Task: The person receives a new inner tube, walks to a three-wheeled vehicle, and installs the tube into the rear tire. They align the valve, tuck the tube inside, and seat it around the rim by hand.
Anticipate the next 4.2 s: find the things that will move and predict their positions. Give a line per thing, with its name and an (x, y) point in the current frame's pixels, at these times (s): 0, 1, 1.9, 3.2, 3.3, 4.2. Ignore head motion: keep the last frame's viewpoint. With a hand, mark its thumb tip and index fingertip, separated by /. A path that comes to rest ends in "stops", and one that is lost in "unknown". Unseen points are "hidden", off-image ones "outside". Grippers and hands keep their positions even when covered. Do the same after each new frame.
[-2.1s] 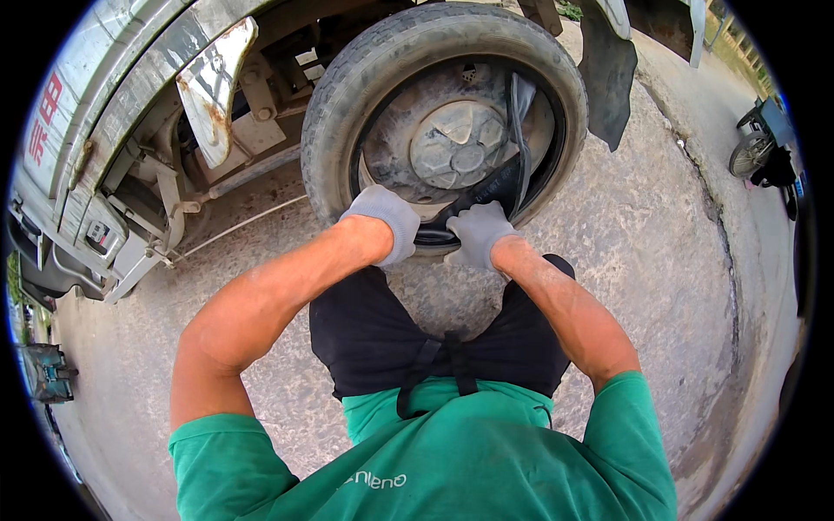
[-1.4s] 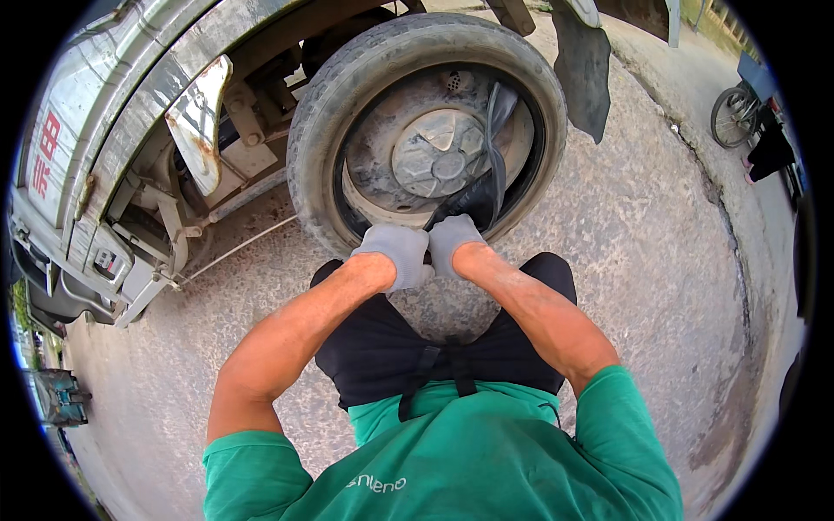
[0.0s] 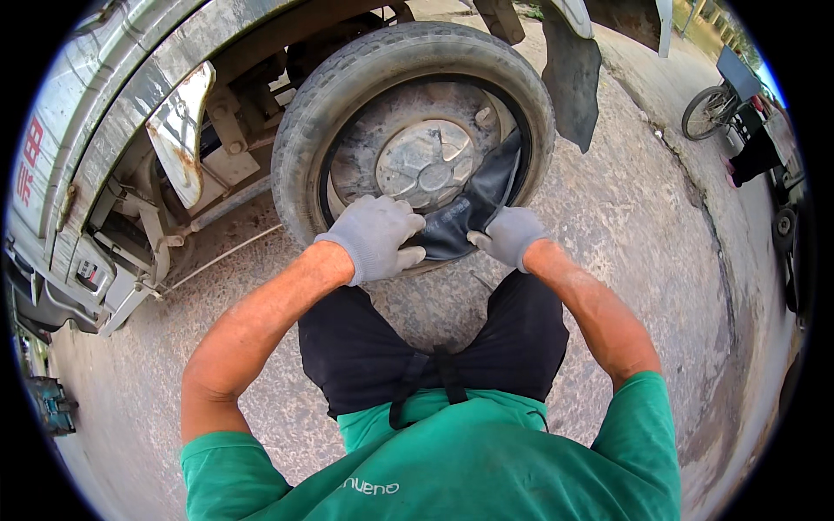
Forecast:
black rubber inner tube: (469, 212) (442, 214) (444, 207) (440, 212) stops
three-wheeler wheel with worn tire: (417, 148) (406, 154) stops
left hand: (417, 251)/(415, 227) (412, 260)/(407, 244) (427, 271)/(410, 240) (417, 272)/(409, 255) stops
right hand: (473, 238)/(495, 240) (449, 224)/(459, 227) (444, 228)/(454, 226) (412, 253)/(414, 249) stops

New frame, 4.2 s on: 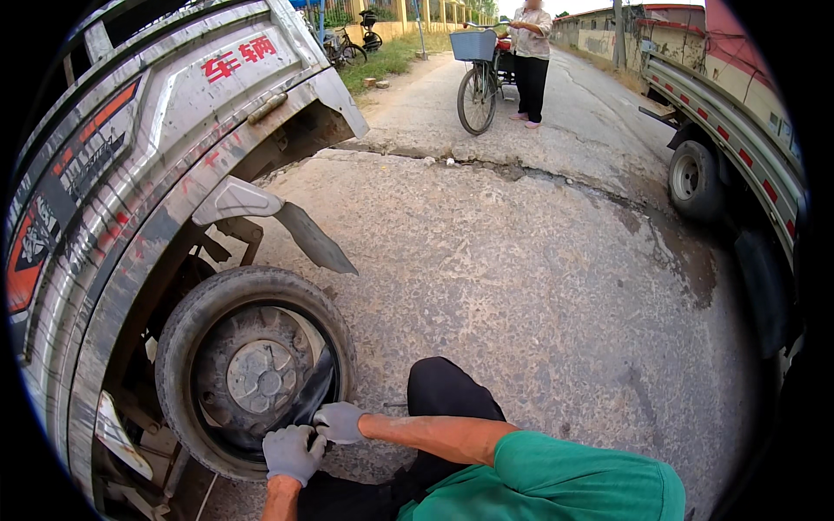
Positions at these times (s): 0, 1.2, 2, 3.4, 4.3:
black rubber inner tube: (310, 393) (306, 401) (290, 418) (269, 428) (320, 407)
left hand: (323, 440)/(311, 439) (324, 442)/(313, 440) (336, 429)/(328, 424) (309, 445)/(294, 444) (310, 429)/(305, 425)
right hand: (318, 429)/(319, 425) (320, 431)/(319, 425) (335, 437)/(325, 434) (340, 419)/(325, 401) (341, 420)/(315, 397)

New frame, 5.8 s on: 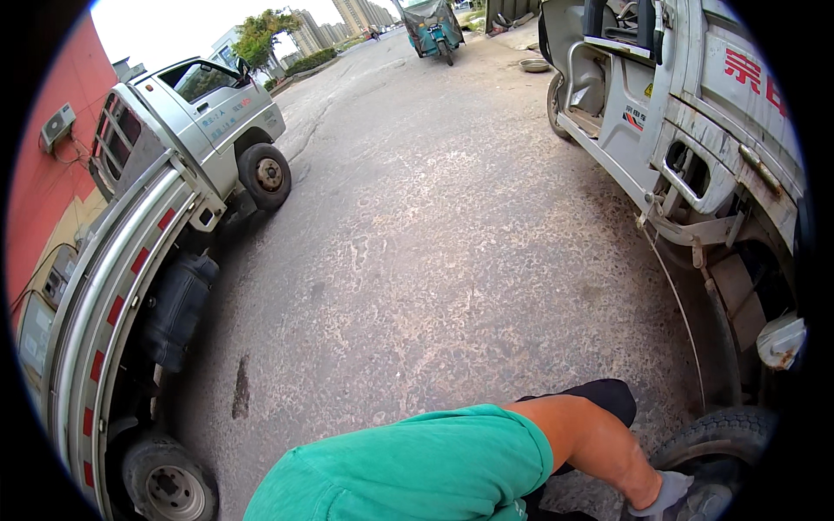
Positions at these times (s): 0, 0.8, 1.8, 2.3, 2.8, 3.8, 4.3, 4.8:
three-wheeler wheel with worn tire: (710, 479) (697, 494) (690, 476) stops
left hand: outside/(665, 520) outside/(659, 507) (609, 489)/(611, 475) (600, 495)/(603, 478) (592, 497)/(596, 484) (583, 501)/(584, 492) (581, 501)/(583, 492) (595, 510)/(600, 504)

